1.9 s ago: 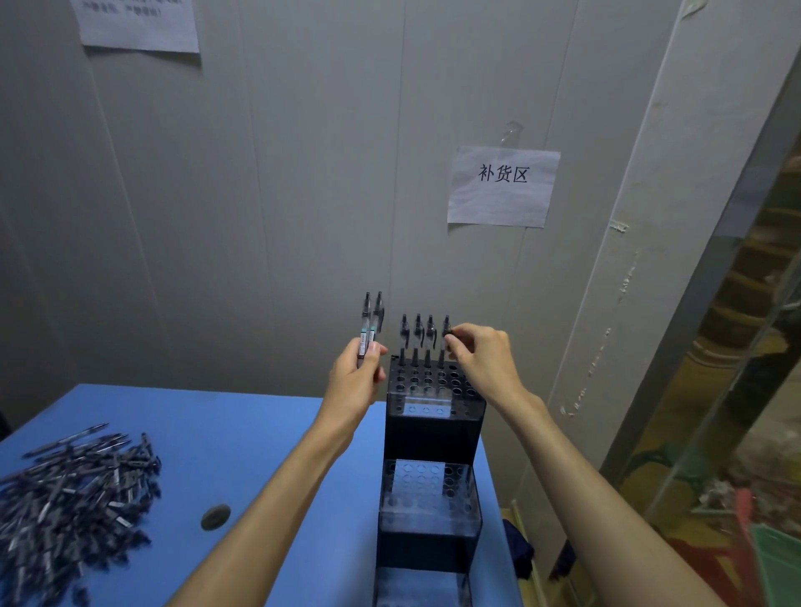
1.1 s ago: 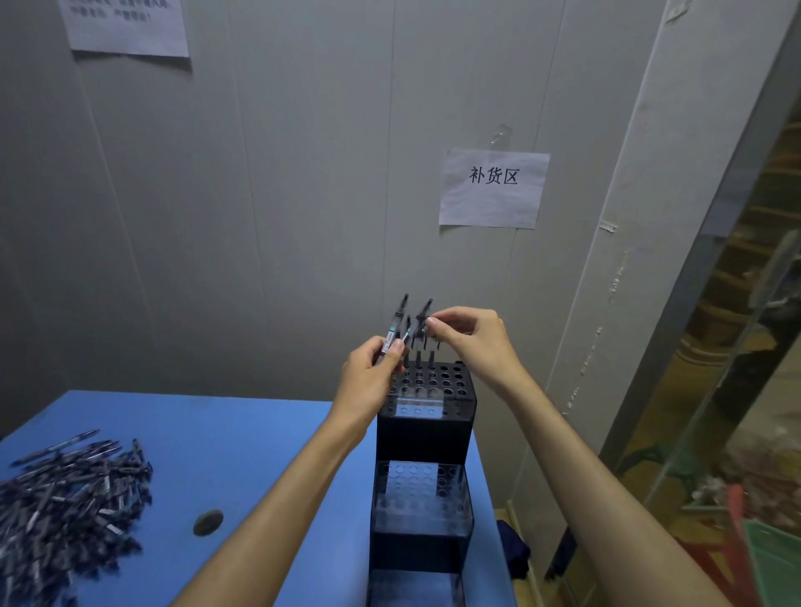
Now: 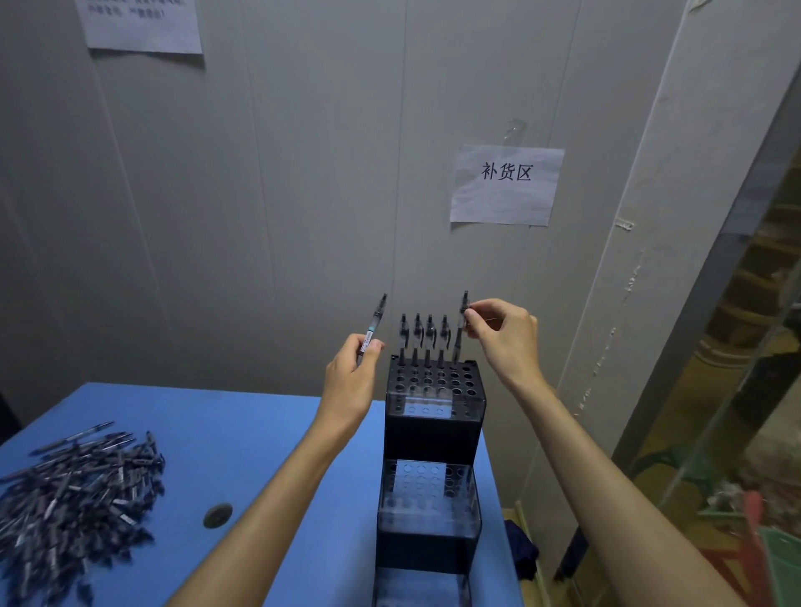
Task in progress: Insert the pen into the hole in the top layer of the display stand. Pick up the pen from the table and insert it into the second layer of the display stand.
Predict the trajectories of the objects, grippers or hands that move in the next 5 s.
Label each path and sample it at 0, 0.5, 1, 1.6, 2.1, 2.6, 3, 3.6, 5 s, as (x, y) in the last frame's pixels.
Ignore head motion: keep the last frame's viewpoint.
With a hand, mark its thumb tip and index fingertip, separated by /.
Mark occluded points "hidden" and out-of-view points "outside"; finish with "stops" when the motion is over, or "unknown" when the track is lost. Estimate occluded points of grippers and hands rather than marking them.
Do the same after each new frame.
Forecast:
black gel pen: (372, 328) (380, 329) (417, 325) (469, 323) (477, 327) (472, 342) (467, 332) (467, 332) hidden
left hand: (375, 337)/(377, 356) (380, 339)/(383, 353) (409, 336)/(417, 346) (411, 350)/(405, 335) (402, 357)/(395, 340) (397, 371)/(390, 355) (354, 383)/(348, 359) (96, 484)/(103, 443) outside
right hand: (469, 312)/(466, 311) (462, 333)/(459, 333) (457, 324)/(456, 321) (482, 309)/(478, 306) (487, 310)/(483, 308) (478, 344)/(477, 338) (433, 350)/(429, 342) (194, 450)/(200, 430) outside/(9, 498)

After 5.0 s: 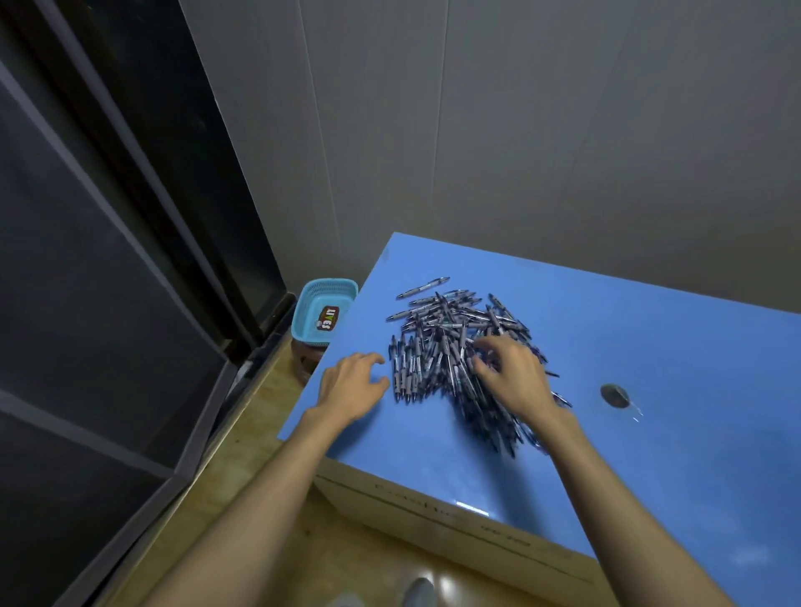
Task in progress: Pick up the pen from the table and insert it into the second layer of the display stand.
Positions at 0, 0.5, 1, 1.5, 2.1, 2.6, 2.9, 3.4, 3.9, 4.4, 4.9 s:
bunch of black pens: (403, 369) (401, 360) (397, 359) (400, 356) (382, 342) (403, 353) (393, 363) (370, 365) (376, 312) (374, 310) (390, 305)
left hand: (384, 377)/(381, 362) (409, 368)/(384, 361) (409, 365)/(378, 356) (422, 368)/(380, 353) (376, 352)/(373, 346) (398, 358)/(409, 348) (382, 347)/(394, 349) (360, 377)/(353, 366) (398, 326)/(375, 328) (390, 314)/(382, 324) (399, 314)/(392, 320)
right hand: (477, 360)/(473, 347) (466, 367)/(467, 357) (470, 369)/(471, 359) (480, 369)/(480, 360) (478, 371)/(477, 361) (494, 371)/(494, 363) (486, 370)/(486, 363) (471, 371)/(471, 367) (456, 351)/(457, 347) (458, 364)/(458, 360) (473, 361)/(473, 357)

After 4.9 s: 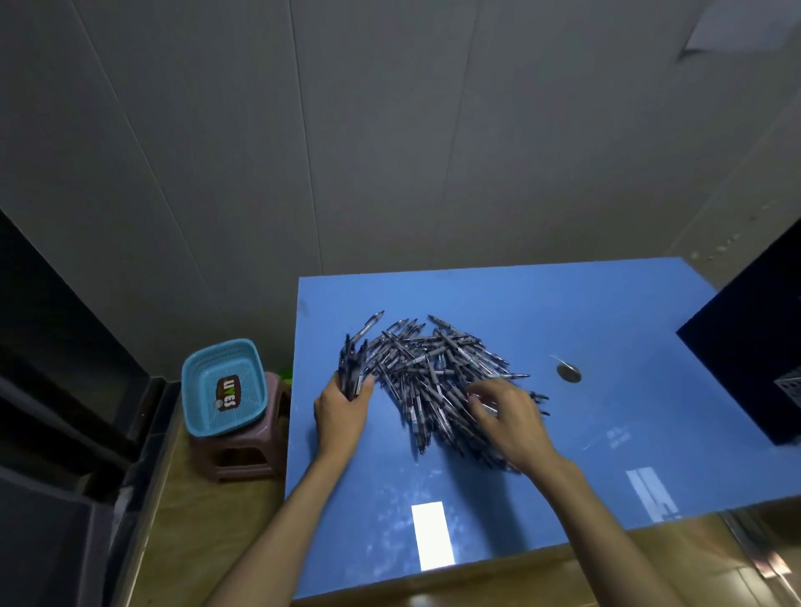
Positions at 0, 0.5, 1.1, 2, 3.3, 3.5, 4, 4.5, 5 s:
bunch of black pens: (352, 369) (497, 310) (744, 349) outside outside outside outside outside outside
left hand: (369, 377)/(361, 386) (514, 331)/(498, 343) (760, 372)/(748, 384) outside outside outside outside outside outside
right hand: (472, 399)/(467, 394) (572, 362)/(565, 355) outside outside outside outside outside outside outside

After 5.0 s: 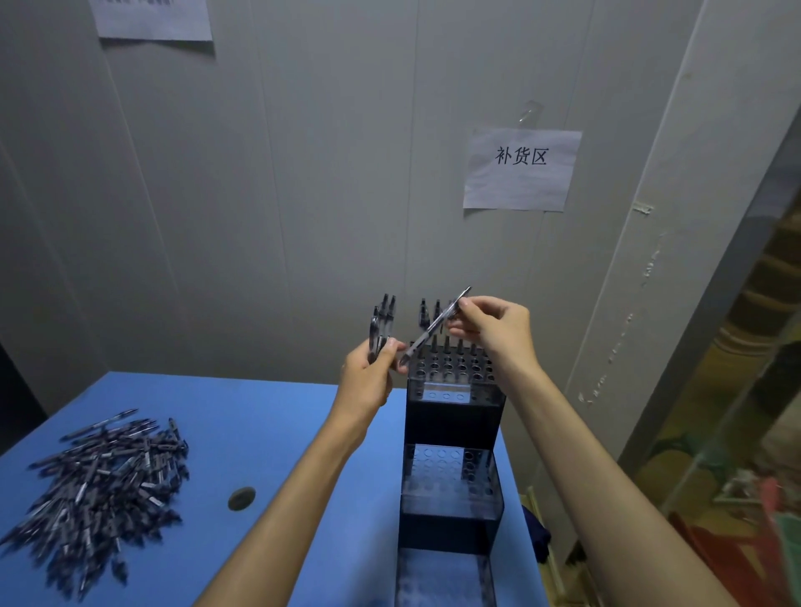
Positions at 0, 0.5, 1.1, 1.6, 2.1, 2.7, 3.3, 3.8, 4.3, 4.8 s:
bunch of black pens: (380, 329) (373, 324) (374, 323) (397, 327) (369, 322) (386, 322) hidden hidden hidden hidden
black gel pen: hidden hidden (393, 314) (436, 324) (462, 307) (451, 337) stops
black gel pen: hidden hidden hidden hidden (373, 313) (393, 313) (427, 313) (448, 317) (479, 310) (464, 336)
black gel pen: hidden hidden hidden hidden hidden hidden (395, 324) (411, 331) (394, 318) (401, 314)
left hand: (392, 339)/(405, 349) (384, 330)/(390, 342) (391, 331)/(398, 340) (432, 342)/(424, 334) (381, 320)/(393, 345) (391, 324)/(406, 334) (417, 326)/(426, 335) (434, 330)/(440, 333) (402, 321)/(414, 327) (408, 320)/(407, 339)
right hand: (461, 303)/(452, 308) (455, 297)/(453, 288) (443, 323)/(446, 321) (444, 306)/(444, 319) (482, 288)/(472, 289) (458, 317)/(456, 312) (464, 307)/(461, 311) (462, 311)/(458, 310) (489, 295)/(487, 291) (468, 322)/(467, 318)

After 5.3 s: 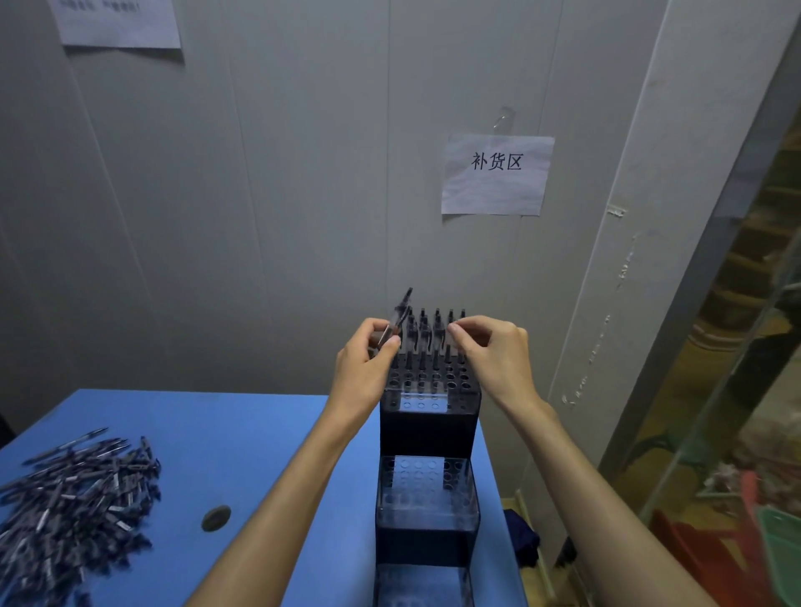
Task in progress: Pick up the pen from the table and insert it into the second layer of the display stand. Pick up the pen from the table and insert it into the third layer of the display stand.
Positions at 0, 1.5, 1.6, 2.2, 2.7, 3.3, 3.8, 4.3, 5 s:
black gel pen: (394, 322) (451, 348) (451, 349) (455, 347) hidden hidden hidden hidden hidden
left hand: (397, 334)/(400, 334) (399, 366)/(395, 356) (399, 368)/(395, 358) (338, 412)/(330, 387) (134, 561)/(130, 519) outside outside outside (39, 458)/(47, 448)
right hand: (451, 325)/(450, 325) (457, 337)/(455, 334) (458, 336)/(457, 333) (383, 397)/(380, 384) (225, 499)/(230, 469) (73, 585)/(88, 557) (62, 537)/(71, 520) (80, 492)/(93, 477) (95, 481)/(108, 471)

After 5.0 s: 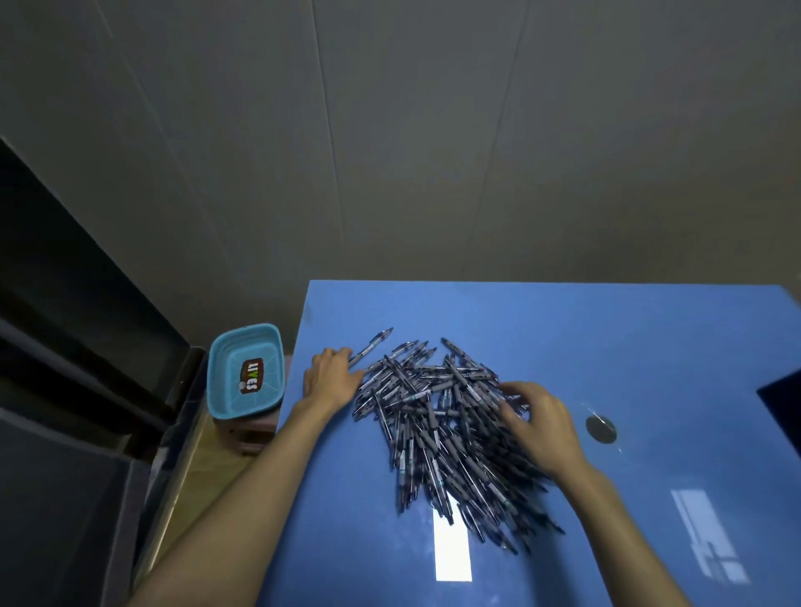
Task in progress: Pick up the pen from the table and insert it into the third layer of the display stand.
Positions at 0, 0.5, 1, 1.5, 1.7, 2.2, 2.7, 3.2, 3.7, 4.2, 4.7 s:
bunch of black pens: (373, 350) (376, 353) (366, 362) (366, 357) (365, 345) (376, 352) (372, 344) (353, 327) (330, 340) (320, 330) (327, 326)
left hand: (362, 368)/(350, 354) (362, 362)/(356, 359) (367, 386)/(349, 369) (348, 371)/(342, 367) (352, 364)/(352, 363) (390, 375)/(372, 374) (379, 362)/(356, 365) (347, 352)/(347, 347) (344, 336)/(340, 344) (333, 319)/(336, 334) (343, 326)/(342, 343)
right hand: (500, 404)/(498, 390) (515, 424)/(509, 412) (505, 409)/(501, 396) (530, 420)/(523, 409) (541, 423)/(534, 411) (545, 425)/(536, 415) (548, 431)/(541, 419) (531, 426)/(524, 415) (454, 387)/(448, 377) (475, 410)/(467, 399) (490, 415)/(480, 405)

